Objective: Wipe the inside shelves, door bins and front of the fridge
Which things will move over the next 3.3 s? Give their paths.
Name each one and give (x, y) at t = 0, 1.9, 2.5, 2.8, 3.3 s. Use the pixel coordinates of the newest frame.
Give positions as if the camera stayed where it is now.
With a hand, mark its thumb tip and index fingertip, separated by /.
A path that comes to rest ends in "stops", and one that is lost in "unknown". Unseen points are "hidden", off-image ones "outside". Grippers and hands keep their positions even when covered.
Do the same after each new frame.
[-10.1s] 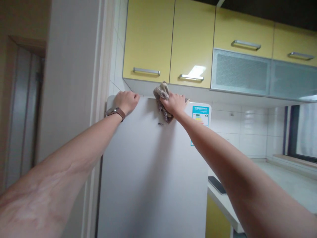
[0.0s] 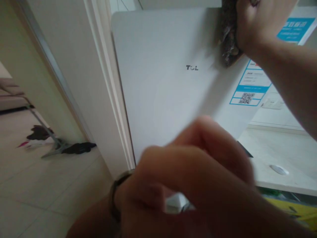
brown and beige patterned cloth: (231, 30) (240, 7) (232, 18) (202, 27) (191, 36)
right hand: outside (239, 1)/(246, 6) (232, 9)/outside (193, 29)/(200, 2) (217, 4)/(213, 1)

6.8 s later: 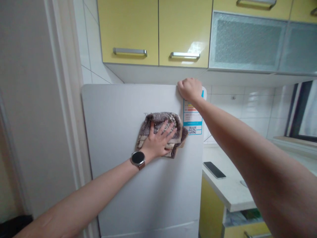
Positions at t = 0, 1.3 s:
brown and beige patterned cloth: (162, 134) (173, 201)
left hand: (172, 148)/(177, 130) (179, 213)/(187, 200)

